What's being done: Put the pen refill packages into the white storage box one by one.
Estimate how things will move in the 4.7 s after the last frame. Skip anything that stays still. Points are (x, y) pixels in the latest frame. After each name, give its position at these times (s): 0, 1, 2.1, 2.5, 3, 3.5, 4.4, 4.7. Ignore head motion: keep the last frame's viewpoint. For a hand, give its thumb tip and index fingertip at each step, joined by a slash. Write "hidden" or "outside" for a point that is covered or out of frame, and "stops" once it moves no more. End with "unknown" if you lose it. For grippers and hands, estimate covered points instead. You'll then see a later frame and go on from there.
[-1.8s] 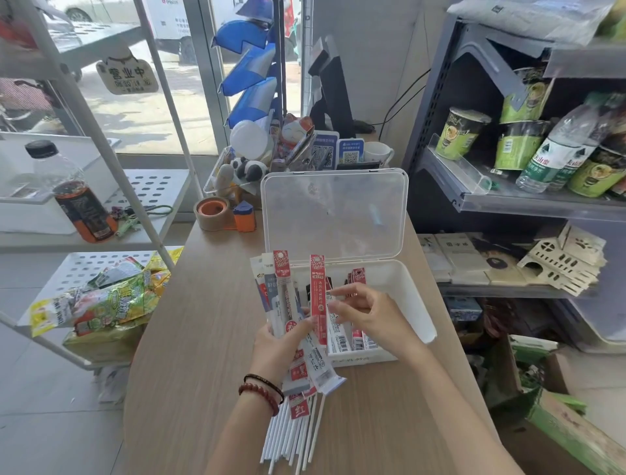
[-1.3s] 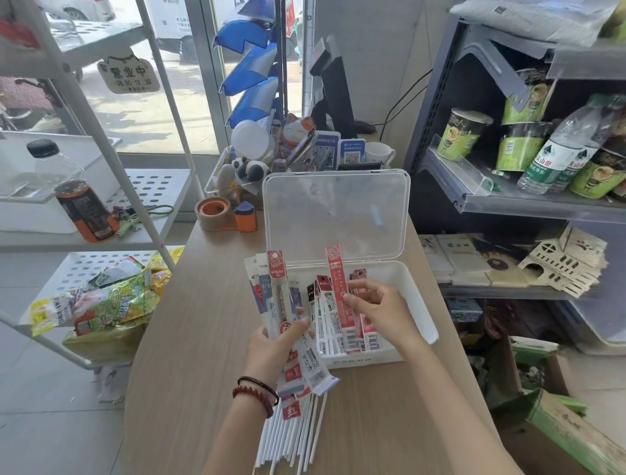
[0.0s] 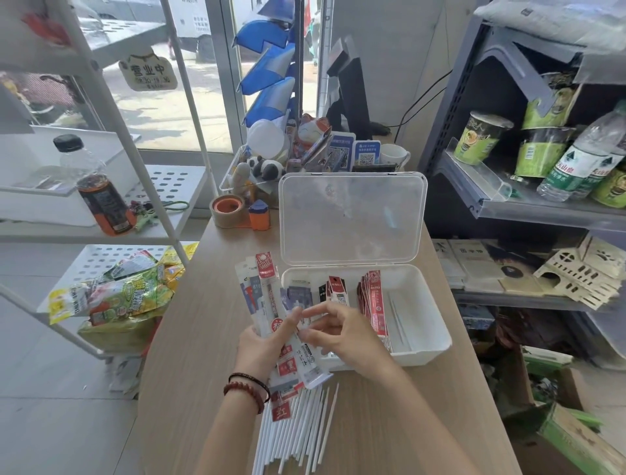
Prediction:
bunch of pen refill packages: (278, 325) (253, 334) (313, 328) (322, 329) (319, 329) (320, 328) (317, 334) (315, 336)
gray-blue pen refill package: (303, 338) (301, 324) hidden hidden hidden hidden hidden hidden
red and clear pen refill package: (276, 313) (248, 325) (352, 309) (381, 308) (387, 299) (401, 295) (375, 309) (375, 309)
left hand: (303, 315)/(295, 319) (278, 322)/(267, 326) (329, 326)/(326, 320) (338, 327)/(334, 321) (337, 328)/(332, 324) (338, 328)/(333, 324) (335, 334)/(330, 326) (336, 340)/(328, 327)
right hand: (298, 334)/(300, 314) (306, 326)/(303, 314) (337, 298)/(350, 301) (366, 291)/(371, 297) (372, 289)/(370, 281) (392, 282)/(373, 278) (379, 297)/(386, 281) (323, 319)/(328, 304)

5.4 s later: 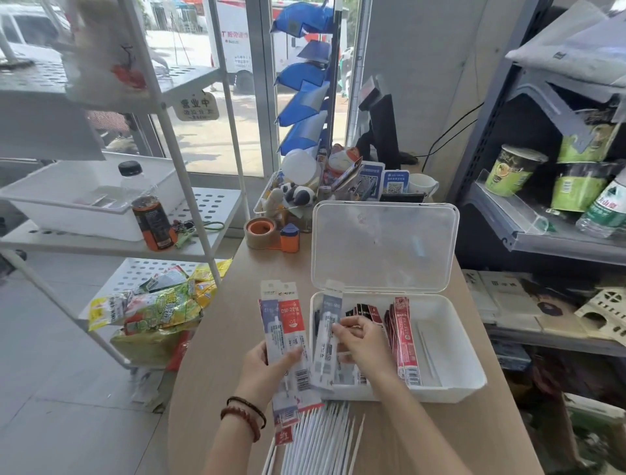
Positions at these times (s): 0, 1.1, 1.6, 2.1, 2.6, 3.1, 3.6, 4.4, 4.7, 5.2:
bunch of pen refill packages: (287, 351) (291, 356) (288, 355) (274, 353) (285, 362) (283, 357) (284, 353) (366, 365) (359, 351) (353, 352)
gray-blue pen refill package: (328, 335) (331, 359) hidden hidden hidden hidden hidden hidden hidden hidden
red and white pen refill package: (297, 345) (307, 346) (330, 334) (327, 346) (327, 359) hidden hidden hidden hidden hidden
blue pen refill package: (277, 345) (285, 348) (282, 346) (277, 340) (304, 340) (330, 334) (325, 348) (329, 323) stops
red pen refill package: hidden hidden hidden hidden hidden (290, 345) (292, 340) (403, 345) (418, 338) (405, 342)
red pen refill package: hidden hidden hidden hidden hidden hidden hidden (371, 362) (363, 345) (358, 346)
left hand: (303, 352)/(298, 346) (300, 349)/(301, 339) (295, 351)/(296, 345) (288, 345)/(284, 341) (303, 348)/(303, 343) (289, 348)/(292, 342) (289, 344)/(292, 338) (376, 357)/(382, 349) (367, 340)/(369, 337) (361, 338)/(361, 335)
right hand: (333, 325)/(335, 325) (302, 342)/(308, 324) (331, 336)/(340, 324) (320, 338)/(327, 332) (299, 328)/(307, 320) (335, 321)/(338, 317) (324, 337)/(323, 326) (399, 334)/(406, 327) (416, 325)/(420, 322) (408, 332)/(414, 328)

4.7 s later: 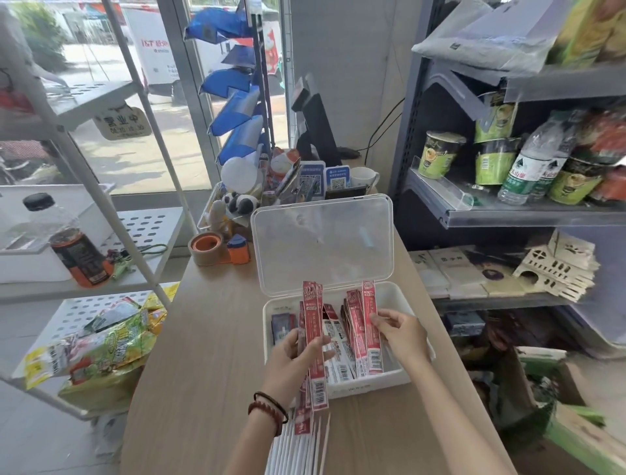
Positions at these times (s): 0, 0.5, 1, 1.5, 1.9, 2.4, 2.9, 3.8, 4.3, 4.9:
red pen refill package: (372, 327) (361, 333) (360, 334) hidden hidden hidden hidden hidden hidden hidden
red pen refill package: (316, 346) (311, 347) (312, 347) (323, 350) (357, 327) (365, 326) (362, 330) (362, 333) hidden hidden
red pen refill package: hidden hidden hidden (310, 350) (313, 352) (313, 352) (312, 350) (315, 347) (320, 343) (361, 331)
right hand: (368, 315)/(372, 311) (362, 323)/(368, 318) (356, 316)/(362, 312) (322, 327)/(327, 324) (361, 309)/(360, 309) (360, 316)/(367, 302) (357, 319)/(362, 311) (357, 315)/(366, 307) (317, 329)/(321, 327) (358, 318)/(363, 309)

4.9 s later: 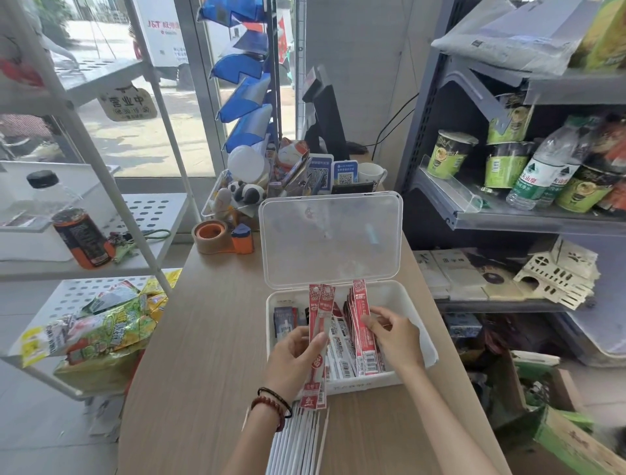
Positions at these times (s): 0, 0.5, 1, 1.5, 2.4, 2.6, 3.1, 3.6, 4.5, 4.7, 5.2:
red pen refill package: (318, 347) (319, 349) (320, 350) (365, 327) (370, 326) (367, 329) (367, 327) hidden hidden hidden hidden
red pen refill package: (317, 338) (318, 343) (316, 343) (323, 346) (323, 345) (323, 346) (328, 337) (357, 323) (366, 328) (365, 328) (361, 332)
left hand: (326, 335)/(326, 333) (329, 338)/(326, 334) (330, 343)/(307, 342) (328, 348)/(324, 334) (329, 349)/(324, 334) (330, 347)/(324, 332) (333, 338)/(325, 327) (357, 326)/(353, 317) (370, 336)/(362, 309) (370, 337)/(358, 308) (366, 338)/(356, 310)
right hand: (362, 314)/(367, 306) (364, 314)/(368, 305) (326, 327)/(330, 327) (360, 302)/(364, 309) (364, 317)/(369, 299) (360, 321)/(367, 304) (364, 314)/(365, 309) (358, 310)/(361, 298) (369, 321)/(366, 309) (370, 322)/(368, 305) (360, 321)/(357, 307)

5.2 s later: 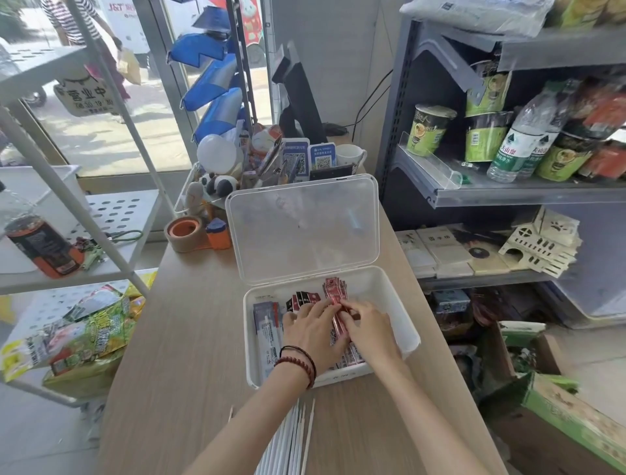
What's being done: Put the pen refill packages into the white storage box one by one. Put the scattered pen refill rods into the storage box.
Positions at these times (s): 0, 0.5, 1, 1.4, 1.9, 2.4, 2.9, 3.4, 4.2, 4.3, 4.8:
bunch of white pen refill rods: (286, 442) (286, 442) (286, 442) (286, 442) (286, 442) (266, 448) (252, 449) (244, 441) (276, 462) (282, 449) (315, 348)
white pen refill rod: hidden hidden hidden hidden hidden hidden hidden hidden hidden (298, 451) (334, 353)
left hand: (347, 327)/(338, 299) (351, 332)/(339, 301) (285, 320)/(282, 319) (218, 467)/(207, 446) (224, 468)/(215, 451) (284, 461)/(234, 421) (268, 462)/(231, 425) (245, 452)/(226, 440) (293, 454)/(298, 465) (298, 440)/(305, 449) (331, 340)/(339, 343)
right hand: (341, 310)/(339, 296) (346, 309)/(344, 295) (326, 330)/(326, 325) (309, 447)/(309, 417) (298, 457)/(300, 412) (296, 467)/(288, 428) (318, 448)/(321, 425) (320, 456)/(322, 433) (300, 445)/(300, 435) (304, 439)/(301, 438) (326, 376)/(338, 358)

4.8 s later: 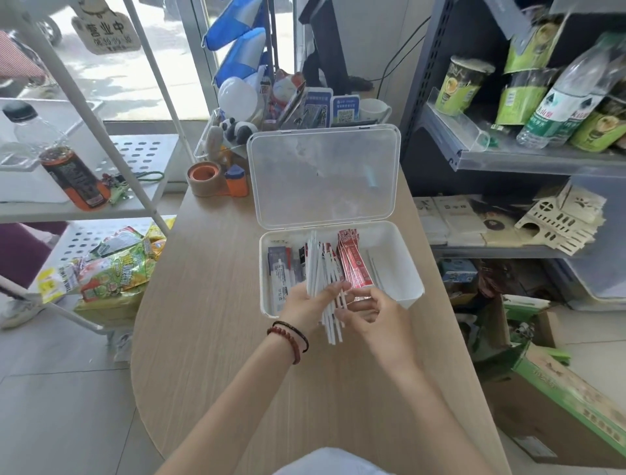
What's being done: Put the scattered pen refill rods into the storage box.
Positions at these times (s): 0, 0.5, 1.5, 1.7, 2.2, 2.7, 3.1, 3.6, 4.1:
bunch of white pen refill rods: (325, 287) (337, 265) (324, 264) (322, 263) (325, 261) (328, 266) stops
white pen refill rod: (342, 292) (361, 266) (375, 274) (374, 273) hidden hidden hidden hidden hidden
white pen refill rod: hidden hidden hidden hidden (343, 264) (370, 265) (372, 272) hidden hidden
left hand: (341, 280)/(348, 283) (354, 256)/(360, 259) (338, 249)/(346, 257) (338, 247)/(346, 257) (341, 247)/(342, 254) (347, 255)/(345, 265) (355, 265)/(344, 275) (345, 254)/(347, 259) (348, 258)/(350, 260)
right hand: (333, 310)/(346, 296) (357, 280)/(362, 267) (381, 285)/(374, 279) (378, 278)/(375, 273) (340, 269)/(348, 261) (369, 264)/(371, 257) (373, 272)/(374, 269) (352, 263)/(357, 261) (352, 260)/(355, 262)

